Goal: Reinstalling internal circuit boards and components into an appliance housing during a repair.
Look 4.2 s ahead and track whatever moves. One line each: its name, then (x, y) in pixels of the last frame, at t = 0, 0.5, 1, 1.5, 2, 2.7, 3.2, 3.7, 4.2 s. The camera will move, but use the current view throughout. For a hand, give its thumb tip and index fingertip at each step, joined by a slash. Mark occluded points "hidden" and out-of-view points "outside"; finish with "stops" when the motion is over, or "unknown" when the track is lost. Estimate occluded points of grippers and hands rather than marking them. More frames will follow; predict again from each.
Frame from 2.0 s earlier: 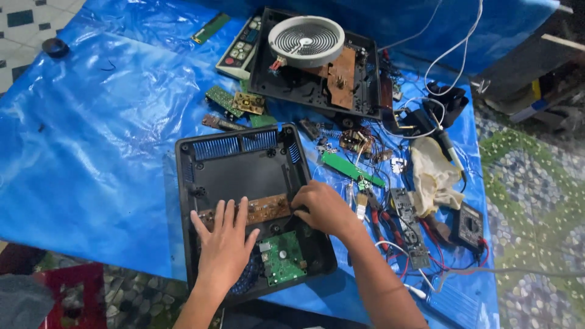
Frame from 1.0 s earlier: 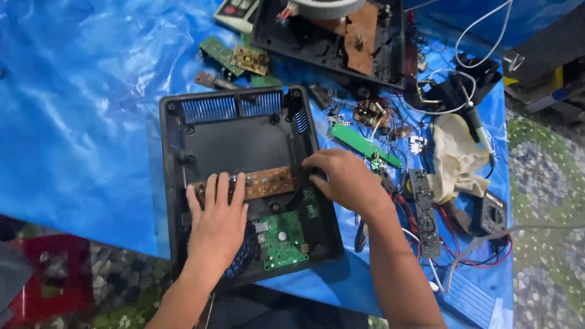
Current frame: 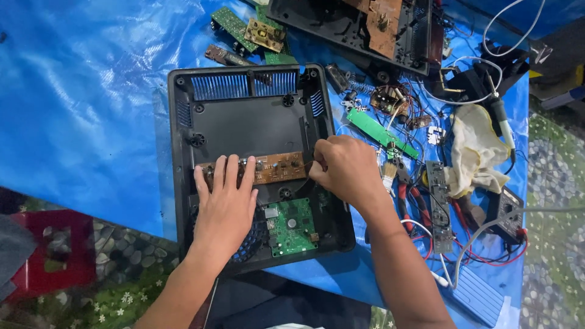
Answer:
short thin wire: (309, 163) (306, 164) (305, 162) (301, 163) (293, 169) (301, 174) (302, 168) (303, 168) (307, 165)
left hand: (253, 190)/(252, 160) (253, 192)/(251, 161) (252, 192)/(251, 162) (252, 192)/(251, 161) (285, 184)/(286, 171) (293, 174)/(301, 178) (295, 172)/(303, 171) (297, 165)/(301, 170) (271, 164)/(279, 163)
right hand: (318, 164)/(323, 165) (315, 165)/(315, 165) (315, 162)/(315, 163) (309, 165)/(307, 164) (302, 171)/(300, 170) (309, 173)/(304, 171) (307, 166)/(305, 170) (307, 167)/(305, 173) (312, 167)/(312, 170)

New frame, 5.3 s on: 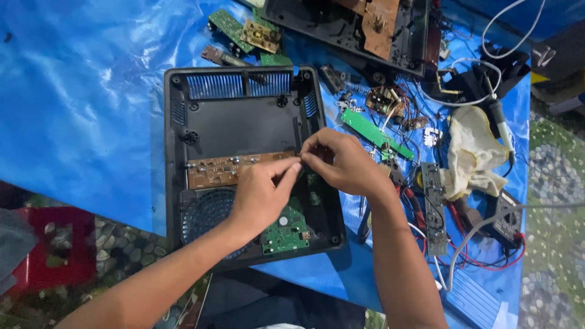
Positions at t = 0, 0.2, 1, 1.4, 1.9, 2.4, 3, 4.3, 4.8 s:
short thin wire: (300, 159) (296, 153) (291, 160) (292, 161) (292, 160) (289, 162) stops
left hand: (297, 169)/(305, 166) (268, 155)/(272, 146) (254, 174)/(254, 159) (253, 176)/(254, 156) (252, 176)/(255, 157) (253, 177)/(254, 157) (252, 176)/(254, 157) (245, 184)/(254, 158) (246, 182)/(254, 158)
right hand: (305, 160)/(304, 156) (303, 157)/(302, 154) (298, 160)/(297, 156) (300, 161)/(298, 157) (299, 159)/(298, 157) (297, 162)/(298, 160) (295, 159)/(297, 158) (292, 161)/(294, 158) (292, 161)/(293, 161)

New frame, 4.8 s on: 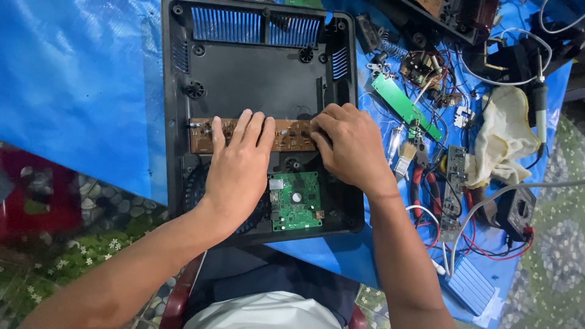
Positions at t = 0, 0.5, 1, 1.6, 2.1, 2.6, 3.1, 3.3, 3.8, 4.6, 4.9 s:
short thin wire: (308, 133) (307, 132) (307, 132) (306, 131) (313, 135) (313, 132) (313, 140) (318, 137) (333, 139) (336, 144) (339, 142)
left hand: (258, 151)/(270, 123) (259, 150)/(270, 122) (260, 150)/(270, 122) (256, 150)/(270, 122) (254, 149)/(270, 122) (255, 150)/(270, 122) (281, 145)/(286, 121) (292, 148)/(292, 130) (334, 154)/(329, 142) (330, 148)/(328, 157) (333, 150)/(327, 155)
right hand: (314, 132)/(314, 132) (312, 131)/(312, 131) (312, 131)/(313, 131) (312, 132)/(312, 130) (321, 138)/(318, 131) (319, 135)/(319, 132) (326, 141)/(321, 138) (333, 143)/(325, 137) (336, 142)/(331, 137) (342, 148)/(337, 140) (346, 148)/(342, 141)

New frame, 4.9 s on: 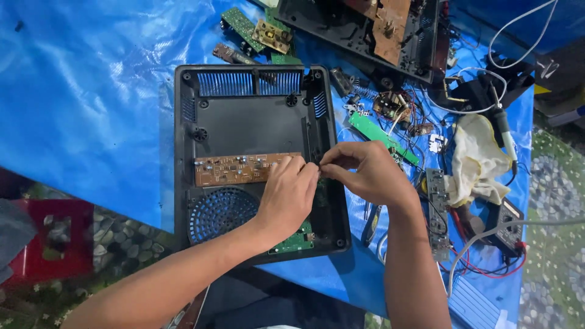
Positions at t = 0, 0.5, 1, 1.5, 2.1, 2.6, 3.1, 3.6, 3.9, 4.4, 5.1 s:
right hand: (323, 170)/(319, 165) (332, 169)/(324, 167) (322, 163)/(317, 163) (330, 170)/(328, 170) (338, 165)/(331, 157) (328, 167)/(321, 163) (327, 162)/(325, 163) (332, 162)/(331, 160) (330, 162)/(328, 160) (325, 161)/(321, 153) (320, 164)/(321, 163)

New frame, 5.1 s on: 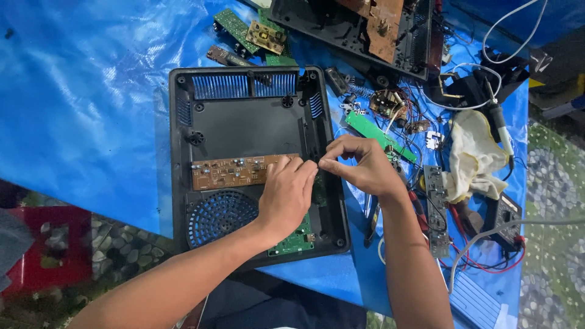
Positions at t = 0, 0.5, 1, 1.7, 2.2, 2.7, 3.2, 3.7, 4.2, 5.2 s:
short thin wire: (317, 164) (316, 161) (318, 161) (318, 158) (314, 164) (315, 159) (314, 158) (303, 159) (287, 164) (290, 177)
left hand: (314, 170)/(313, 176) (313, 170)/(312, 178) (315, 170)/(311, 179) (317, 171)/(313, 178) (314, 168)/(313, 176) (313, 169)/(312, 178) (310, 166)/(313, 173) (295, 170)/(296, 156) (255, 180)/(252, 160) (256, 182)/(251, 159)
right hand: (318, 165)/(320, 164) (318, 162)/(316, 161) (320, 160)/(322, 165) (319, 155)/(328, 163) (316, 166)/(318, 166) (318, 159)/(318, 156) (318, 167)/(316, 153) (308, 156)/(305, 154) (302, 167)/(294, 165) (294, 179)/(296, 180)

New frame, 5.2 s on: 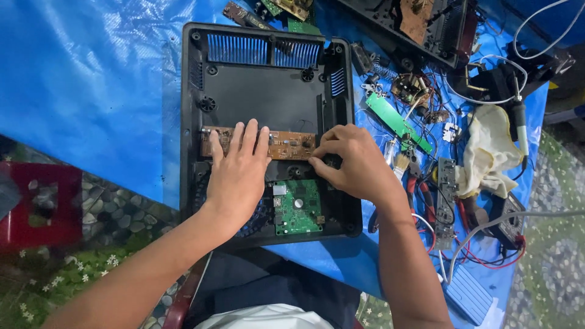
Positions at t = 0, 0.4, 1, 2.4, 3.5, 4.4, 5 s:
short thin wire: (308, 156) (316, 146) (314, 145) (318, 142) (316, 144) (312, 142) (311, 140)
right hand: (312, 159)/(313, 160) (323, 146)/(324, 147) (324, 142)/(325, 144) (326, 141)/(326, 144) (321, 144)/(323, 146) (319, 143)/(319, 143) (317, 142)/(318, 139)

